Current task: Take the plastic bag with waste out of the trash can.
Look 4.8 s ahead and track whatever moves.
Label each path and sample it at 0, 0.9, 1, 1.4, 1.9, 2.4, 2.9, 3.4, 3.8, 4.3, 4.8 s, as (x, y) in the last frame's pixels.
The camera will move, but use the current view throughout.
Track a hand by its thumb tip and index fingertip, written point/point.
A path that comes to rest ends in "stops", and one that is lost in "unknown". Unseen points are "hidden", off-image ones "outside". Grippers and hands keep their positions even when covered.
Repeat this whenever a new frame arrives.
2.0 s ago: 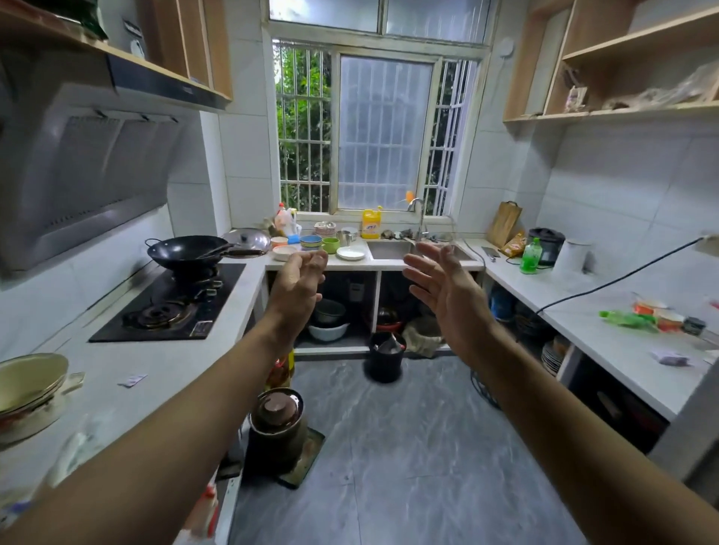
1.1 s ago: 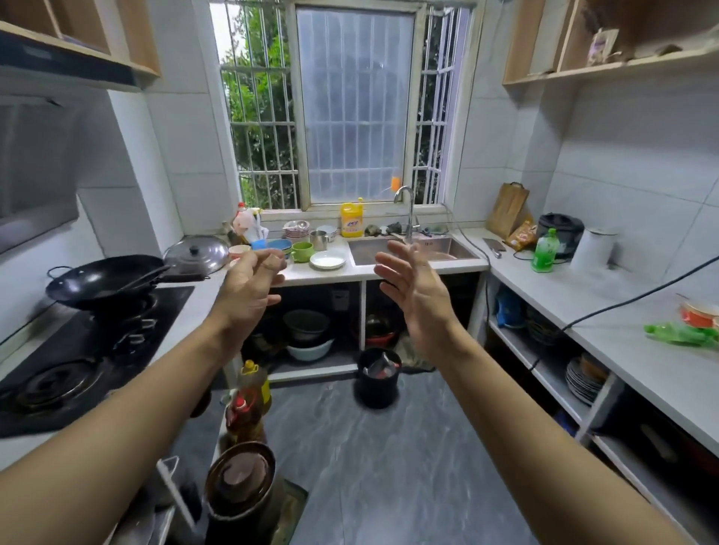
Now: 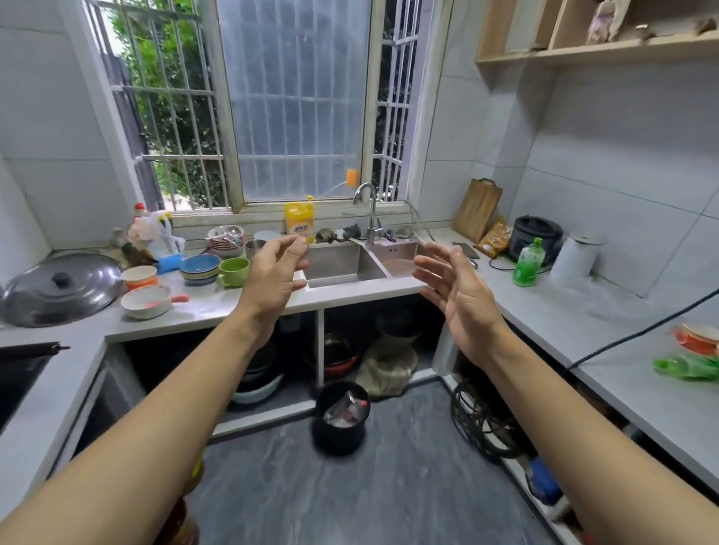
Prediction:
left hand: (299, 238)/(304, 239) (340, 239)/(342, 243) (344, 242)/(344, 247) (329, 268)/(330, 272) (318, 303)/(318, 309) (320, 347)/(321, 349) (321, 388)/(323, 389) (327, 399)/(328, 401) (326, 404)/(330, 407) (333, 408)/(334, 411) (336, 402)/(337, 403)
right hand: (453, 247)/(423, 246) (413, 231)/(401, 233) (410, 234)/(398, 236) (392, 257)/(383, 259) (369, 288)/(360, 291) (363, 329)/(355, 331) (367, 374)/(360, 374) (358, 389)/(354, 387) (351, 406)/(352, 396) (351, 400)/(351, 404) (353, 389)/(351, 394)

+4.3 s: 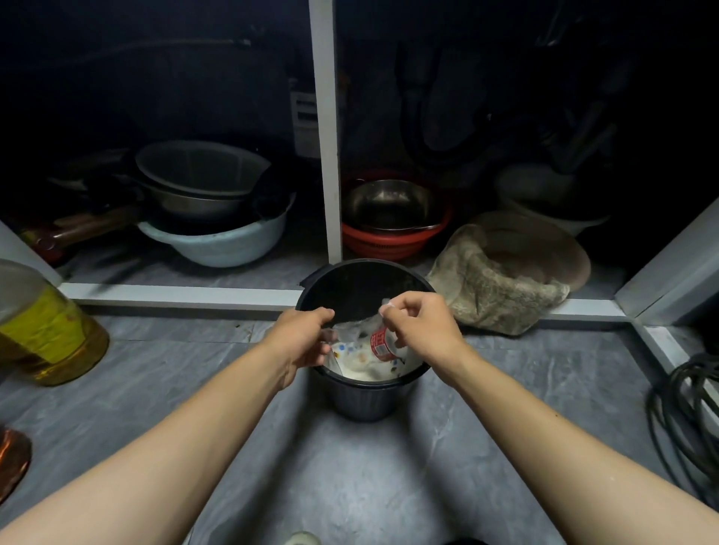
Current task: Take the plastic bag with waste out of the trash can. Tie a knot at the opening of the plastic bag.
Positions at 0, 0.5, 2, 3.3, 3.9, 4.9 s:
clear plastic waste bag with red print: (367, 351) (374, 342) (362, 328) (151, 503) (166, 519) outside
left hand: (329, 314)/(329, 323) (338, 300)/(341, 304) (146, 38)/(185, 23) outside (39, 517)/(44, 497) outside/(105, 538)
right hand: (385, 308)/(383, 320) (396, 275)/(390, 289) outside (121, 387)/(130, 394) (156, 436)/(148, 421) (185, 473)/(179, 461)

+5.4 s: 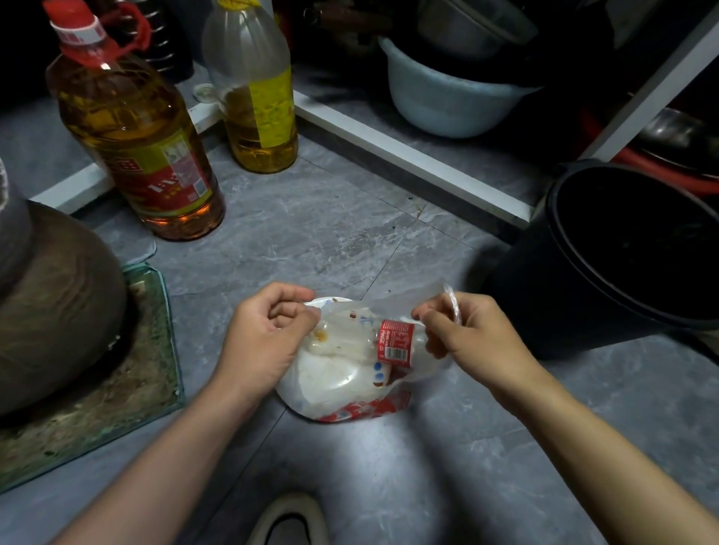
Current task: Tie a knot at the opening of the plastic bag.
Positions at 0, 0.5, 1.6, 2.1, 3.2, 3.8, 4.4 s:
clear plastic waste bag with red print: (354, 360) (361, 360) (337, 357) (337, 365) (342, 377) stops
left hand: (313, 310)/(313, 296) (312, 313)/(308, 295) (278, 304)/(293, 309) (274, 298)/(287, 315) (317, 291)/(331, 298) (351, 361)/(318, 302) (327, 328)/(324, 315)
right hand: (422, 312)/(415, 323) (432, 332)/(444, 319) (394, 321)/(394, 302) (390, 280)/(360, 284) (292, 323)/(279, 327) (278, 304)/(270, 317) (288, 292)/(296, 269)

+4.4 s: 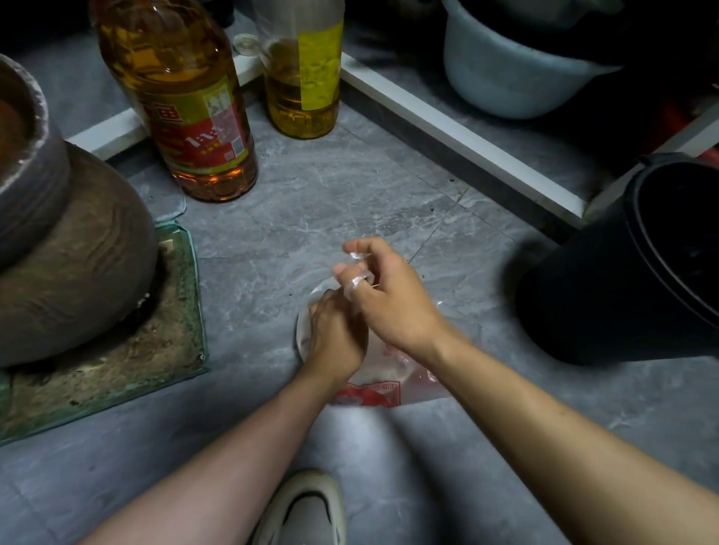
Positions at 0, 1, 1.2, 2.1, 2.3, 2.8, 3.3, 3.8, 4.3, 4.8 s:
clear plastic waste bag with red print: (382, 357) (377, 340) (378, 339) (381, 344) (381, 345) (382, 342) (377, 348) (375, 350) (375, 353) (377, 344)
left hand: (363, 309)/(360, 295) (331, 251)/(354, 281) (333, 247)/(355, 275) (367, 350)/(343, 284) (364, 321)/(348, 282) (355, 302)/(355, 302) (354, 301)/(362, 289) (346, 304)/(358, 303) (342, 302)/(354, 306) (322, 280)/(333, 304)
right hand: (335, 268)/(343, 244) (323, 313)/(328, 284) (332, 311)/(323, 305) (330, 268)/(323, 309) (345, 251)/(342, 297) (355, 248)/(353, 296) (334, 260)/(338, 283) (339, 302)/(339, 299) (350, 287)/(348, 305) (381, 274)/(374, 290)

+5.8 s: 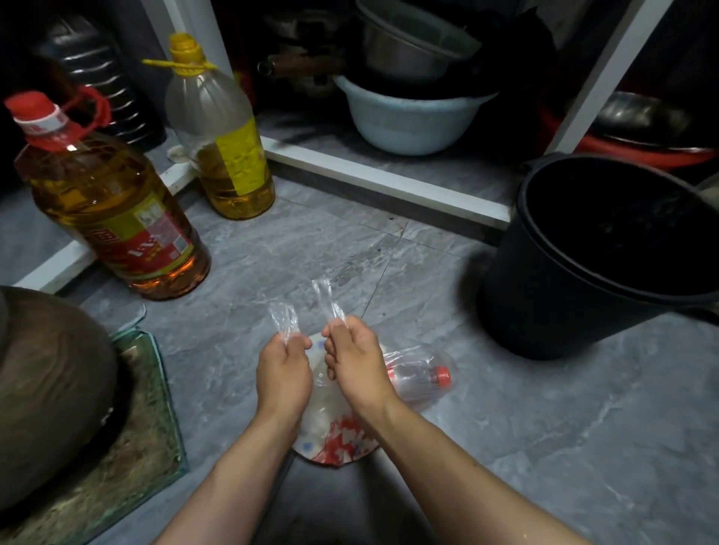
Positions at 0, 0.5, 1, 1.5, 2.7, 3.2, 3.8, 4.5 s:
clear plastic waste bag with red print: (359, 401) (353, 400) (350, 404) (343, 405) stops
left hand: (296, 333)/(311, 345) (308, 347)/(321, 359) (321, 350)/(328, 342) (311, 372)/(321, 370) (302, 339)/(315, 347) (297, 348)/(304, 347) (299, 335)/(311, 345) (293, 333)/(306, 347)
right hand: (332, 320)/(325, 339) (295, 339)/(299, 357) (275, 342)/(274, 346) (277, 330)/(289, 343) (321, 368)/(321, 358) (303, 384)/(305, 372) (325, 358)/(315, 352) (297, 392)/(314, 388)

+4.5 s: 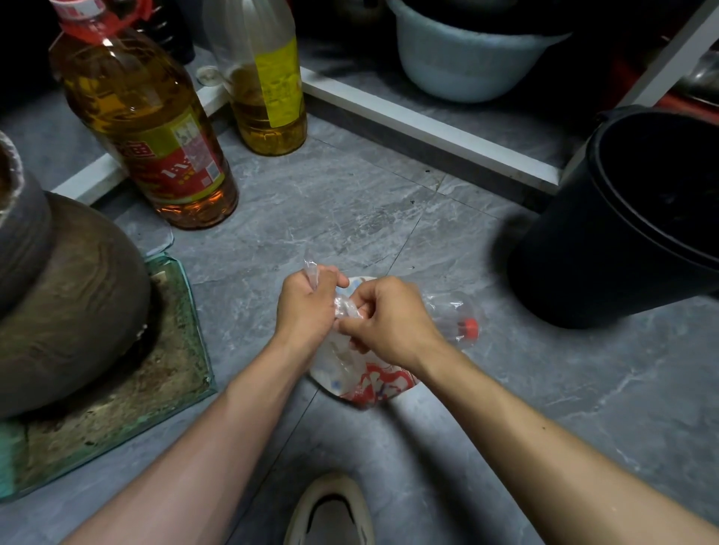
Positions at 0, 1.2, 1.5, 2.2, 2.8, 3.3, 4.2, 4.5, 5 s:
clear plastic waste bag with red print: (380, 345) (377, 345) (378, 347) (375, 345) (375, 343) (375, 343) (364, 343) stops
left hand: (333, 269)/(347, 284) (348, 278)/(350, 290) (353, 290)/(352, 288) (348, 296)/(344, 290) (342, 299)/(334, 294) (345, 332)/(337, 331) (308, 306)/(309, 307) (310, 302)/(311, 301) (301, 304)/(297, 303)
right hand: (335, 326)/(353, 324) (342, 321)/(349, 300) (345, 315)/(358, 315) (343, 300)/(346, 301) (345, 284)/(354, 284) (356, 280)/(362, 277) (364, 264)/(368, 268) (363, 267)/(366, 271) (380, 274)/(370, 259)

